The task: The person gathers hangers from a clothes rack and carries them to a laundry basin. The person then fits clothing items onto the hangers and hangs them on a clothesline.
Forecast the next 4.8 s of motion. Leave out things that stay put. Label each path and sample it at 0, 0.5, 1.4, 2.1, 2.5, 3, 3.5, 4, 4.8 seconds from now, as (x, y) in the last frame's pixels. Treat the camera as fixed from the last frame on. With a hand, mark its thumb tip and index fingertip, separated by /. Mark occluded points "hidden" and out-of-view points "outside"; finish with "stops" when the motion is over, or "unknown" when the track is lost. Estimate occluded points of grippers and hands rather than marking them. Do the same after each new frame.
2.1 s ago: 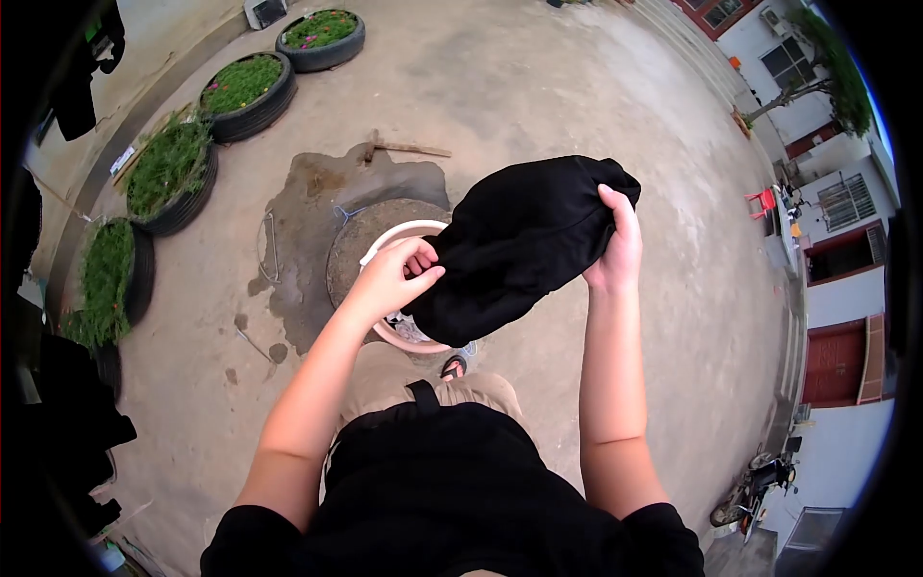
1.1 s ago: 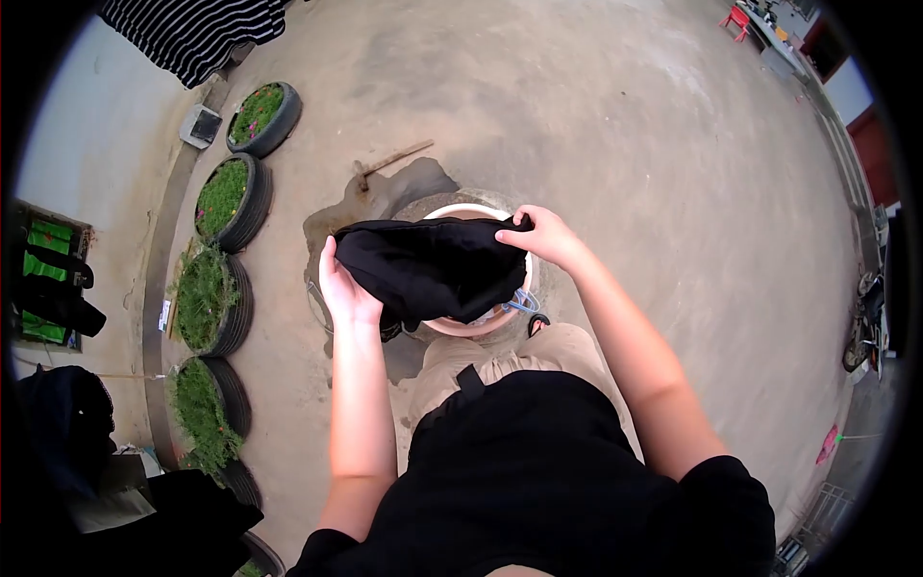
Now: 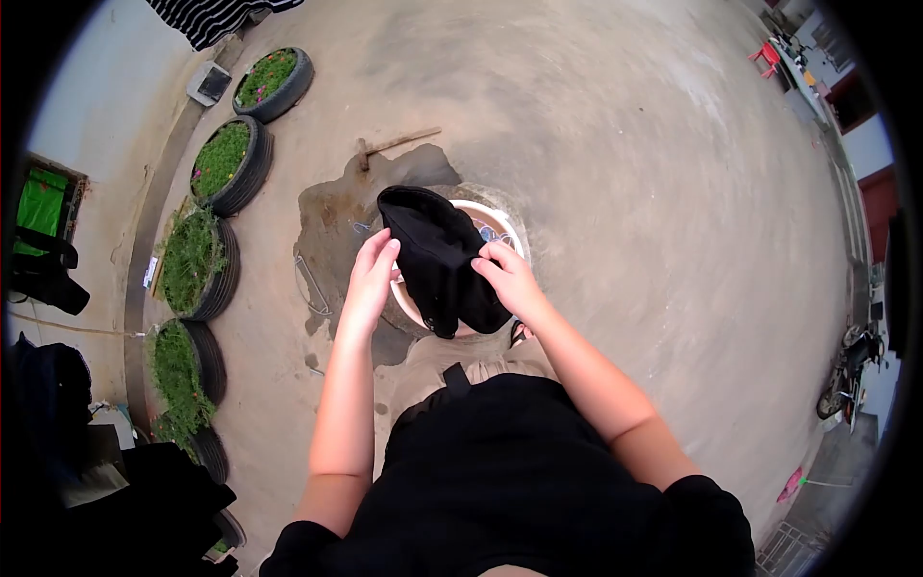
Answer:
black lace-trimmed shorts: (440, 263) (433, 261) (415, 293) (414, 295) (413, 302) (414, 298) (412, 296) (413, 295) (424, 268)
left hand: (394, 240)/(391, 229) (441, 286)/(432, 297) (407, 259)/(401, 260) (217, 444)/(177, 352) (223, 477)/(173, 379) (225, 491)/(163, 370) (213, 498)/(143, 359) (223, 505)/(150, 326) (439, 289)/(420, 264)
right hand: (475, 265)/(480, 267) (442, 233)/(454, 244) (436, 283)/(436, 264) (436, 297)/(437, 282) (433, 298)/(438, 285) (434, 296)/(438, 281) (432, 294)/(437, 279) (430, 290)/(437, 278) (433, 248)/(429, 246)

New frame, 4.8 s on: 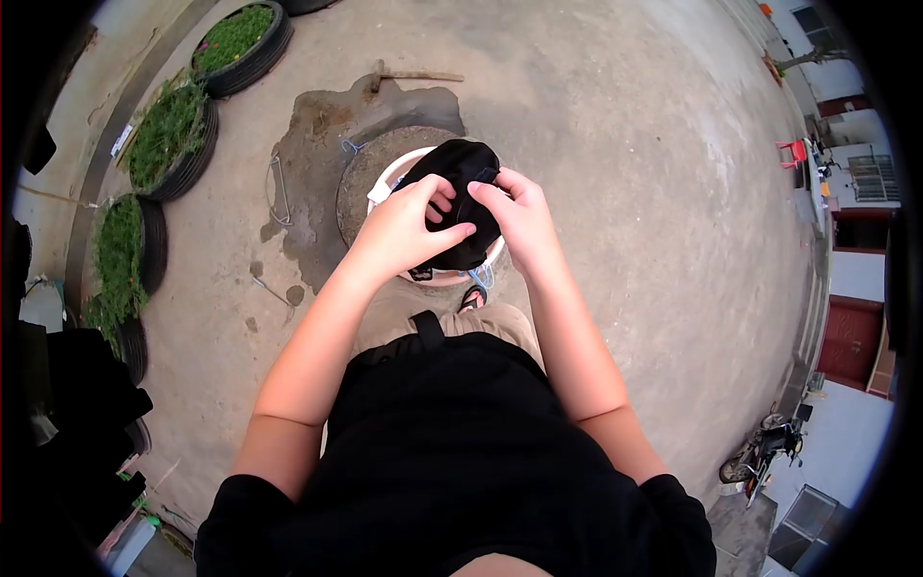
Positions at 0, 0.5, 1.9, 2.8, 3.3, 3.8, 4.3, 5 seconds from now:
black lace-trimmed shorts: (454, 205) (450, 210) (450, 228) (440, 202) (427, 207) (439, 219) (447, 230) (329, 192)
left hand: (464, 233)/(450, 199) (431, 180)/(439, 172) (453, 193)/(447, 194) (373, 167)/(362, 181) (394, 157)/(389, 184) (426, 170)/(422, 187) (423, 215)/(437, 203) (149, 191)/(160, 166)
right hand: (474, 188)/(468, 184) (496, 192)/(493, 158) (472, 192)/(480, 183) (515, 169)/(524, 171) (494, 175)/(507, 162) (475, 185)/(469, 182) (488, 188)/(481, 179) (514, 258)/(513, 255)

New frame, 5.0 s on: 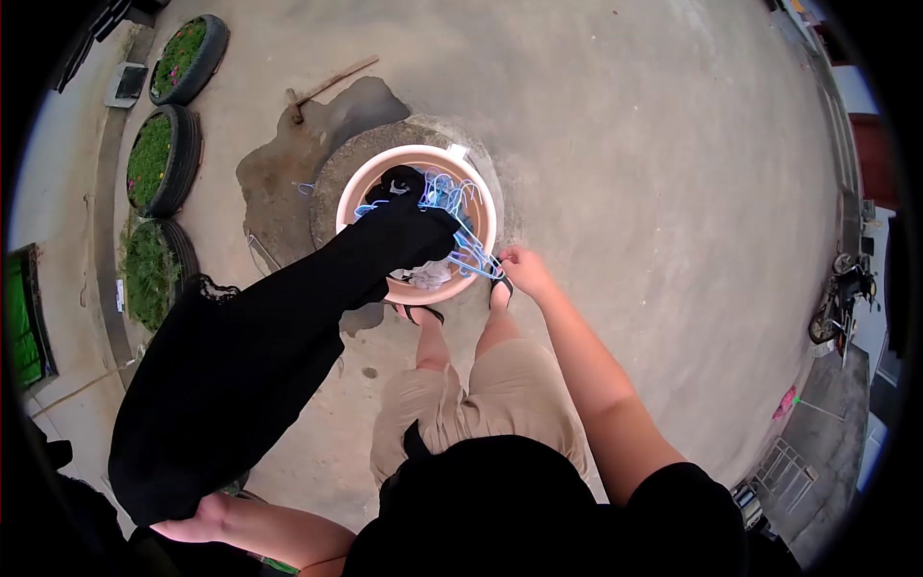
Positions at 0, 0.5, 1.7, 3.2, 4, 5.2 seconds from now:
black lace-trimmed shorts: (252, 361) (343, 280) (298, 327) (268, 399) (306, 413) (378, 490)
light blue wire hanger: hidden (452, 212) (472, 261) (479, 344) (465, 464) (590, 459)
left hand: (143, 501)/(132, 467) (255, 382)/(258, 354) (210, 404)/(211, 381) (186, 382)/(184, 383) (205, 330)/(193, 264) (330, 446)/(290, 424)
right hand: (503, 261)/(502, 255) (470, 239)/(474, 226) (482, 257)/(477, 266) (513, 442)/(500, 386) (555, 527)/(488, 517) (741, 421)/(658, 451)

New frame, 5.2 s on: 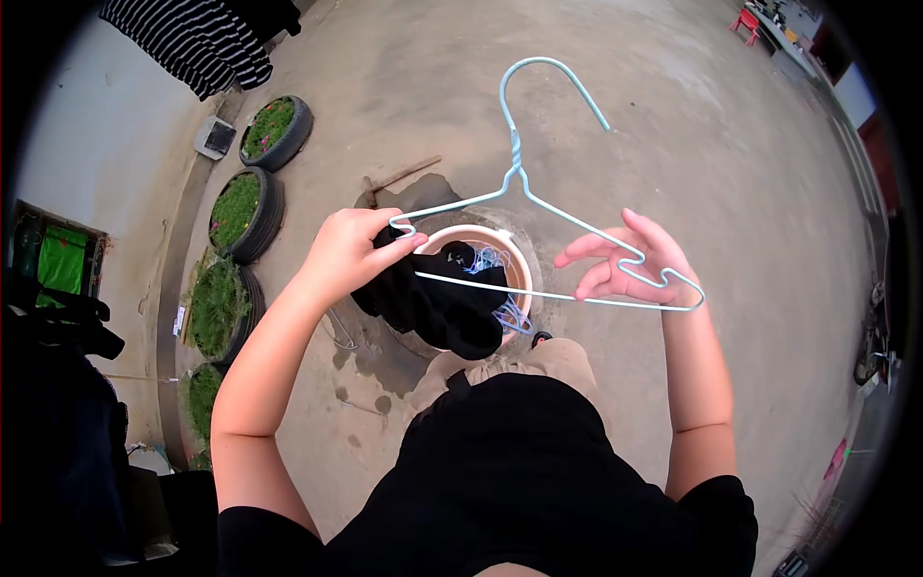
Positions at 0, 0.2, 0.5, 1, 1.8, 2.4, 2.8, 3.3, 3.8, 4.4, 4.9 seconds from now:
black lace-trimmed shorts: (425, 300) (425, 287) (400, 258) (437, 267) (423, 273) (410, 278) (404, 282) (319, 166) (266, 302) outside outside
light blue wire hanger: (531, 242) (501, 169) (465, 94) (418, 214) (394, 220) (381, 215) (380, 214) outside hidden hidden hidden
left hand: (415, 240)/(398, 235) (378, 201)/(358, 204) (318, 174)/(303, 188) (305, 240)/(294, 241) (313, 256)/(299, 263) (305, 253)/(287, 259) (289, 243)/(273, 248) (125, 103)/(113, 122) unknown
right hand: (619, 224)/(575, 250) (534, 281)/(526, 277) (501, 277)/(502, 268) (578, 195)/(575, 181) (548, 196)/(532, 174) (523, 199)/(512, 184) (513, 221)/(503, 192) outside unknown

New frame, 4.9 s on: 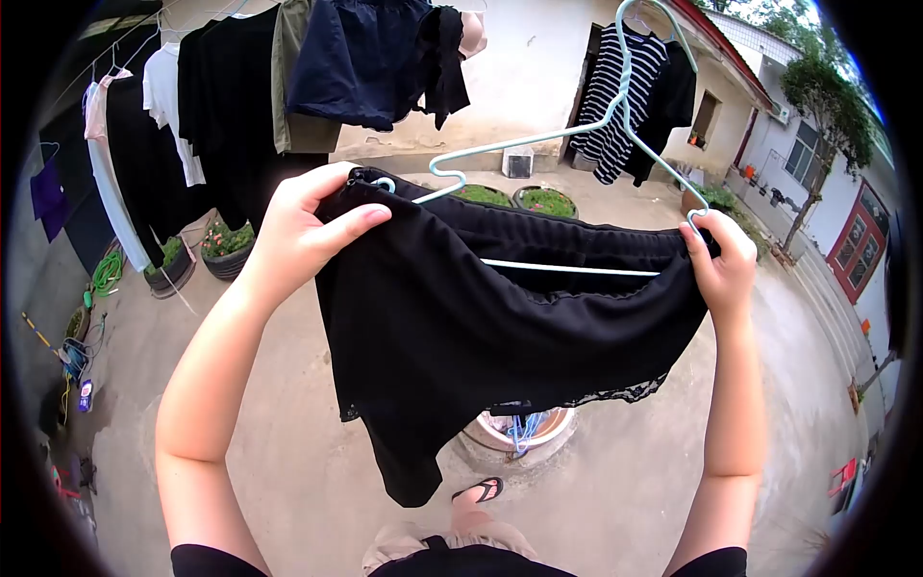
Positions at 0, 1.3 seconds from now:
black lace-trimmed shorts: (490, 317) (636, 518)
light blue wire hanger: (584, 188) (630, 441)
left hand: (385, 212)/(372, 197) (430, 444)/(386, 470)
right hand: (685, 227)/(697, 223) (777, 371)/(753, 364)

